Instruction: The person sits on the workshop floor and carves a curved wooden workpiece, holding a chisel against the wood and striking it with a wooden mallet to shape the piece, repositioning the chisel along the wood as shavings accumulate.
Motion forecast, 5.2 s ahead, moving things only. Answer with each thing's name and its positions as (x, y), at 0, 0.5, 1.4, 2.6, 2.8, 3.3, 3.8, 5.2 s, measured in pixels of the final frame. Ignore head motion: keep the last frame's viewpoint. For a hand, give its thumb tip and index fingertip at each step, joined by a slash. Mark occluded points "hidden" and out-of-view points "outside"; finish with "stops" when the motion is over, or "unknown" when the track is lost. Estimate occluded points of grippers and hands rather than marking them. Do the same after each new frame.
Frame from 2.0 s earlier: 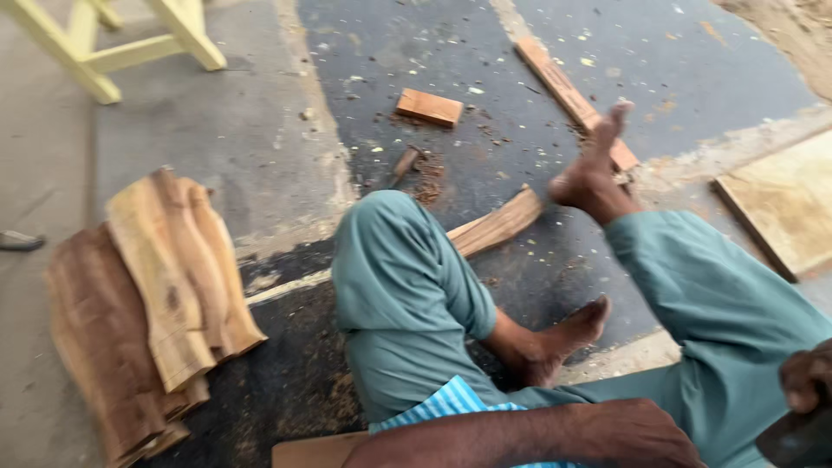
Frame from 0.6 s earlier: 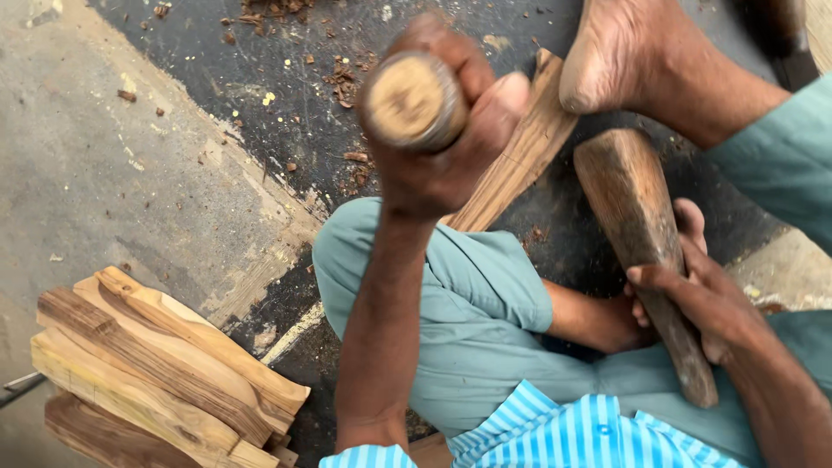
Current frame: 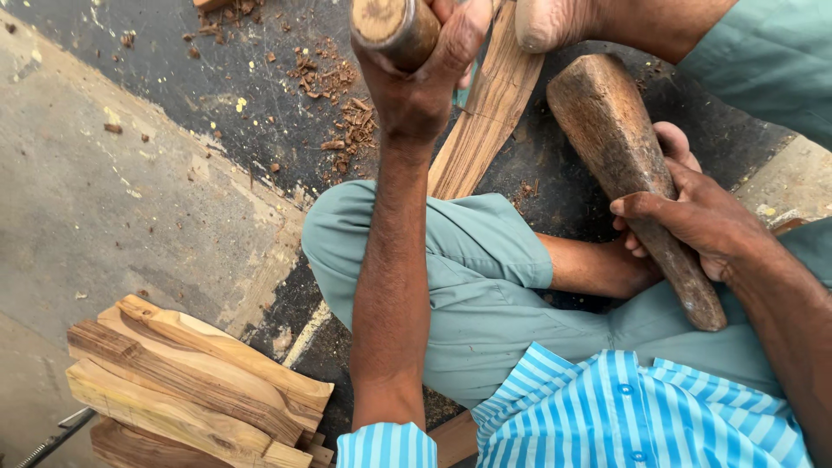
wooden mallet: (624, 169) (619, 167) (820, 72) (595, 41) (776, 7) (804, 58) (796, 41) (601, 51)
wide chisel with teal blade: (419, 45) (437, 41) (486, 62) (504, 84) (507, 88) (478, 70) (488, 85) hidden
left hand: (468, 31)/(456, 37) (501, 27)/(491, 38) (551, 63)/(521, 40) (549, 74)/(539, 56) (561, 79)/(552, 70) (542, 72)/(518, 81) (548, 80)/(517, 94) (560, 108)/(543, 69)
right hand: (618, 206)/(630, 176) (617, 206)/(634, 171) (692, 207)/(742, 50) (702, 162)/outside (769, 150)/outside (746, 188)/outside (718, 212)/(750, 148) (707, 190)/outside

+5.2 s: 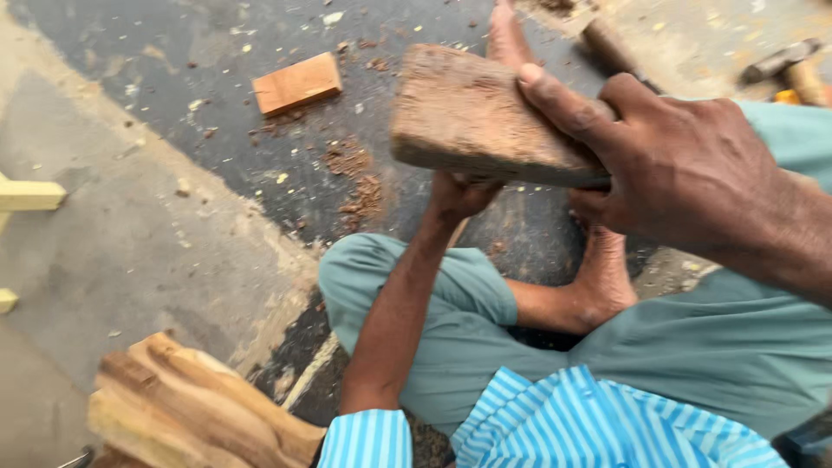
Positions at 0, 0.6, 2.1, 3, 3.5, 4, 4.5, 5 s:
wooden mallet: (501, 124) (509, 143) (660, 185) (615, 74) (505, 104) (586, 32) (530, 48) (579, 61)
wide chisel with teal blade: hidden hidden (440, 128) (451, 136) (461, 128) (472, 120) (465, 122) (485, 114)
left hand: (507, 171)/(492, 144) (503, 164)/(496, 138) (476, 139)/(461, 129) (485, 136)/(469, 127) (502, 144)/(489, 123) (501, 131)/(488, 114) (503, 127)/(489, 112) (511, 121)/(500, 117)
right hand: (588, 213)/(552, 91) (593, 227)/(568, 115) (638, 269)/(649, 216) (644, 222)/(647, 148) (595, 172)/(537, 47) (601, 142)/(609, 33) (584, 146)/(573, 6) (619, 161)/outside

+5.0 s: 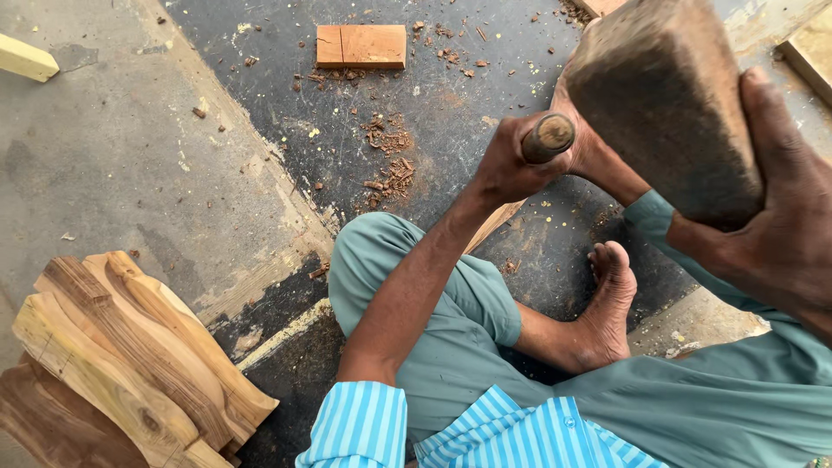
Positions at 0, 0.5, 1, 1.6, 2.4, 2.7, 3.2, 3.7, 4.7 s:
wooden mallet: (670, 117) (666, 108) (586, 123) (719, 107) (745, 145) (745, 125) (584, 122) (604, 131) (545, 304)
wide chisel with teal blade: (546, 139) (526, 146) (511, 169) (497, 180) (507, 129) (505, 134) hidden hidden (369, 152)
chisel with dark rounded wooden handle: (658, 124) (658, 124) (658, 124) (658, 124) (658, 124) (658, 124) hidden hidden (713, 93)
left hand: (569, 153)/(559, 146) (553, 160)/(531, 160) (551, 171)/(531, 152) (533, 179)/(514, 180) (538, 144)/(520, 152) (539, 150)/(521, 152) (549, 149)/(544, 121) (558, 169)/(546, 156) (594, 334)/(602, 205)
right hand: (672, 220)/(757, 82) (663, 201)/(746, 65) (643, 227)/(650, 83) (690, 216)/(794, 78) (699, 257)/(737, 202) (702, 256)/(742, 179) (643, 201)/(647, 78) (656, 231)/(692, 99) (578, 136)/(598, 120)

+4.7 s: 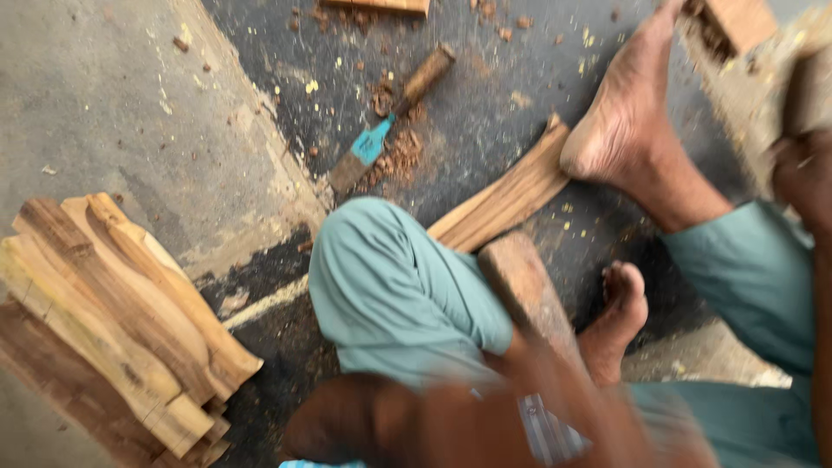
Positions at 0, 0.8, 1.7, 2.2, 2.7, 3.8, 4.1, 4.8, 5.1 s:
wooden mallet: (533, 299) (533, 299) (597, 296) (652, 282) outside (783, 260) (744, 306) outside outside
chisel with dark rounded wooden handle: (806, 110) (590, 166) (564, 117) (531, 110) (549, 135) (542, 146) (597, 113) (579, 56) (600, 105)
left hand: outside/(638, 363) (641, 211)/(623, 113) (599, 150)/(571, 139) (581, 151)/(556, 145) (584, 160)/(556, 149) (590, 160)/(568, 156) (641, 144)/(619, 132) (628, 106)/(607, 102) (629, 145)/(620, 118)
right hand: (623, 138)/(653, 120) (607, 241)/(598, 234) (596, 319)/(597, 306) (633, 323)/(650, 288) (560, 183)/outside (714, 315)/outside (681, 350)/(741, 281) (738, 336)/(815, 277) (758, 233)/outside

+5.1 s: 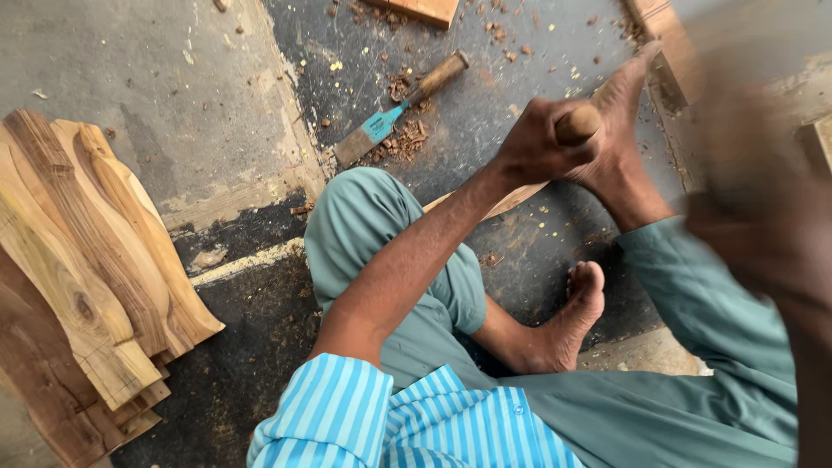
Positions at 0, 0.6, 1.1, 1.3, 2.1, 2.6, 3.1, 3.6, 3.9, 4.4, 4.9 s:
wooden mallet: (754, 137) (714, 178) (561, 273) (585, 277) (583, 285) (654, 259) (557, 230) (526, 202) (543, 198) (622, 122) (750, 124)
chisel with dark rounded wooden handle: (575, 126) (519, 130) (460, 168) (480, 166) (520, 145) (536, 184) (476, 173) (489, 161) (496, 154) (509, 141) (515, 140)
left hand: (596, 152)/(591, 131) (539, 128)/(535, 119) (505, 168)/(496, 167) (515, 174)/(506, 173) (547, 161)/(528, 158) (531, 189)/(521, 168) (506, 189)/(505, 169) (484, 194)/(488, 176) (502, 188)/(505, 166) (531, 160)/(518, 150) (566, 158)/(548, 148)
right hand: (685, 223)/(735, 183) (665, 253)/(778, 141) (549, 334)/(576, 271) (561, 332)/(599, 269) (555, 311)/(571, 273) (594, 305)/(633, 248) (544, 300)/(614, 215) (541, 280)/(580, 190) (559, 279)/(606, 182) (587, 213)/(651, 132) (593, 215)/(667, 114)

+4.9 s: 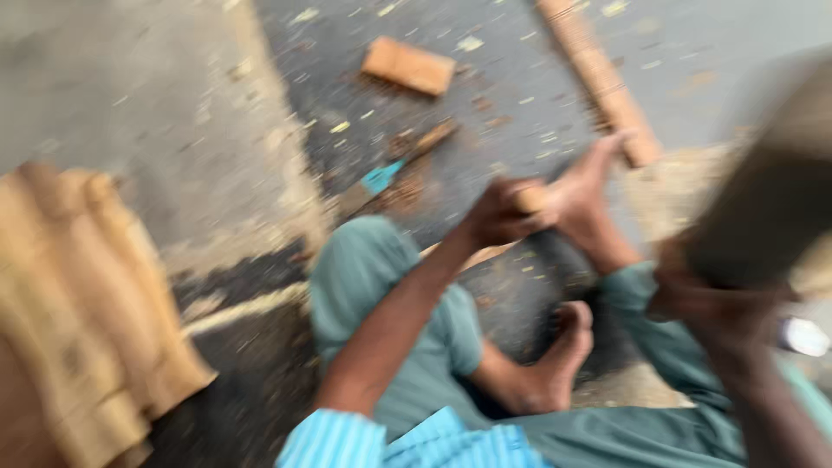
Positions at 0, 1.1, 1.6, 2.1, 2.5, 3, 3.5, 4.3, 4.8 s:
wooden mallet: (767, 189) (557, 338) (550, 331) (569, 333) (712, 308) (632, 189) (647, 188) (591, 346) (582, 345)
chisel with dark rounded wooden handle: (528, 200) (506, 187) (532, 182) (573, 200) (557, 207) (556, 193) (560, 198) (462, 209) (519, 189)
left hand: (579, 217)/(560, 207) (529, 195)/(518, 192) (558, 199)/(541, 197) (581, 205)/(573, 199) (572, 220)/(566, 211) (570, 212)/(562, 202) (572, 216)/(571, 201) (516, 219)/(504, 214) (544, 213)/(526, 209)
right hand: (621, 273)/(684, 179) (546, 366)/(571, 315) (534, 357)/(562, 319) (552, 367)/(565, 336) (654, 350)/(688, 320) (648, 267)/(693, 194) (663, 265)/(714, 173) (577, 388)/(588, 341) (567, 388)/(575, 349)

